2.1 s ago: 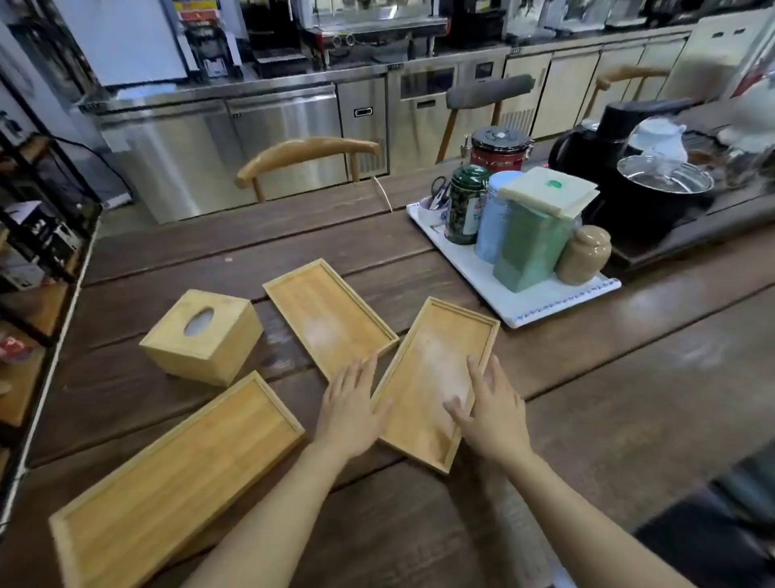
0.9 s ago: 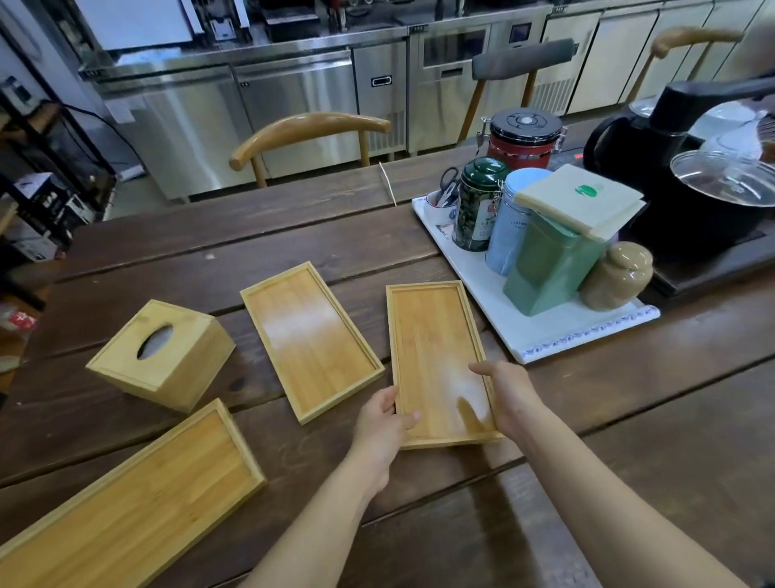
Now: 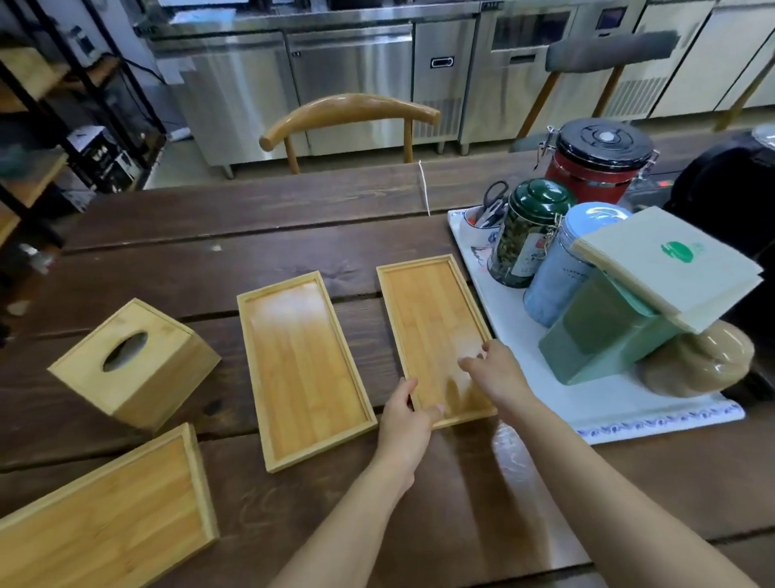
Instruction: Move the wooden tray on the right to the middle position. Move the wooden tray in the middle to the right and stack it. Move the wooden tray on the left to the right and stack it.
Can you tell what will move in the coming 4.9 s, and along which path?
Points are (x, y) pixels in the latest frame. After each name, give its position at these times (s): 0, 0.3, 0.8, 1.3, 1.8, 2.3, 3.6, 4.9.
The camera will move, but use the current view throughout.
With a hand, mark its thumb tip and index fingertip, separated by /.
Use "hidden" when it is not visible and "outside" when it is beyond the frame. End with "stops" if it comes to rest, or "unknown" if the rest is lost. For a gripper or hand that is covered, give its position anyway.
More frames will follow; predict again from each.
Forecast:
rectangular bamboo tray: (303, 366) (303, 366) (299, 364) (348, 340) (442, 328) (440, 332) (433, 339) (433, 339)
rectangular bamboo tray: (97, 524) (97, 524) (97, 524) (97, 524) (97, 524) (97, 524) (116, 528) (302, 333)
left hand: (443, 402)/(416, 372) (383, 380)/(368, 358) (289, 400)/(251, 397) (313, 385)/(320, 372) (408, 368)/(416, 368) (409, 371)/(416, 365) outside (235, 425)/(220, 391)
right hand: (462, 359)/(479, 353) (422, 352)/(436, 322) (316, 392)/(351, 362) (408, 354)/(402, 368) (507, 342)/(503, 359) (502, 351)/(497, 360) (137, 506)/(163, 461) (350, 362)/(350, 400)

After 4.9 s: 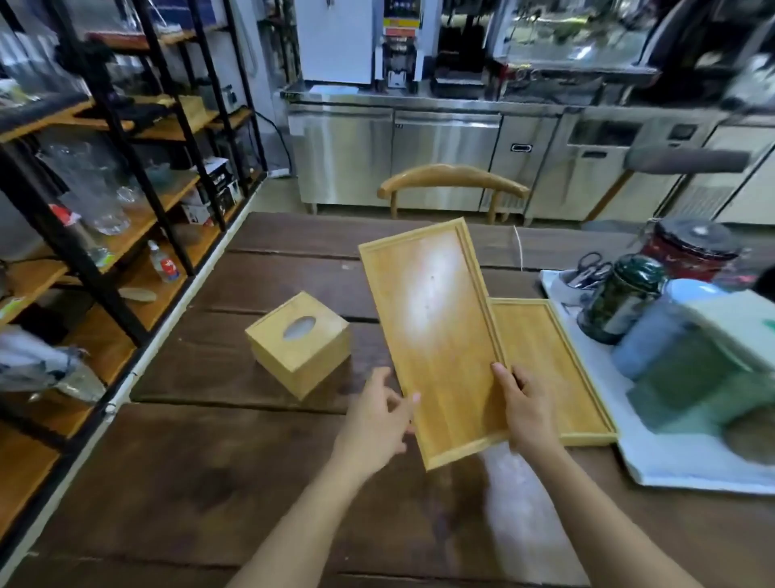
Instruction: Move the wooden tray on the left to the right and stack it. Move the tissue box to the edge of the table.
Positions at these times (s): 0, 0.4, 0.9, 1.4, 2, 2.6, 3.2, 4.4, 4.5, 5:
rectangular bamboo tray: (437, 339) (541, 337) (551, 353) (555, 357) (556, 355) (558, 353) (561, 352) (477, 336) stops
left hand: (417, 388)/(396, 364) (513, 372)/(494, 383) (526, 383)/(507, 380) (524, 382)/(511, 381) (528, 385)/(503, 356) (529, 374)/(499, 350) (532, 374)/(504, 353) (281, 336)/(252, 317) (283, 334)/(252, 315) (277, 341)/(255, 353)
right hand: (495, 362)/(498, 390) (587, 365)/(584, 386) (603, 371)/(600, 388) (600, 376)/(596, 393) (601, 367)/(593, 365) (594, 368)/(589, 363) (588, 369)/(580, 370) (325, 324)/(343, 322) (322, 324)/(340, 324) (301, 341)/(329, 325)

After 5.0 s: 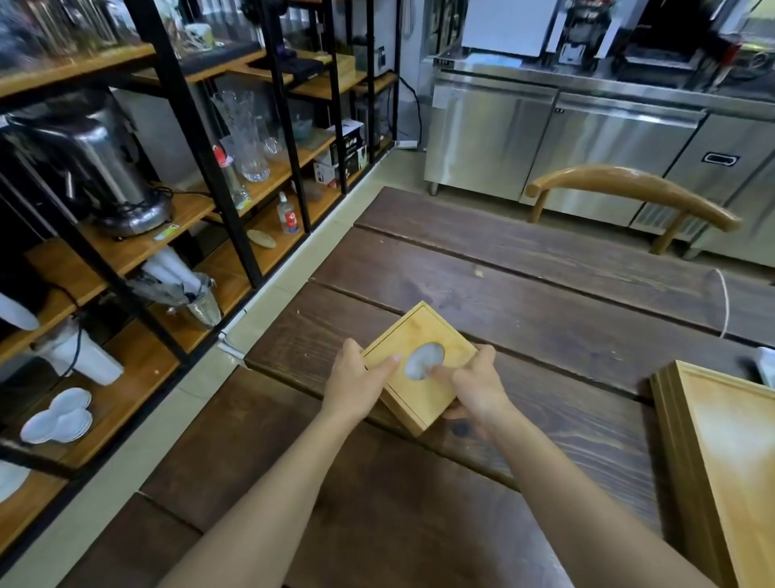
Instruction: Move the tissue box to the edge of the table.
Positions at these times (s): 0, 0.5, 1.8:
wooden tissue box: (420, 366) (328, 443) outside
left hand: (399, 355)/(370, 359) (308, 430)/(261, 389) outside
right hand: (426, 364)/(459, 350) (331, 412)/(356, 362) outside/(110, 534)

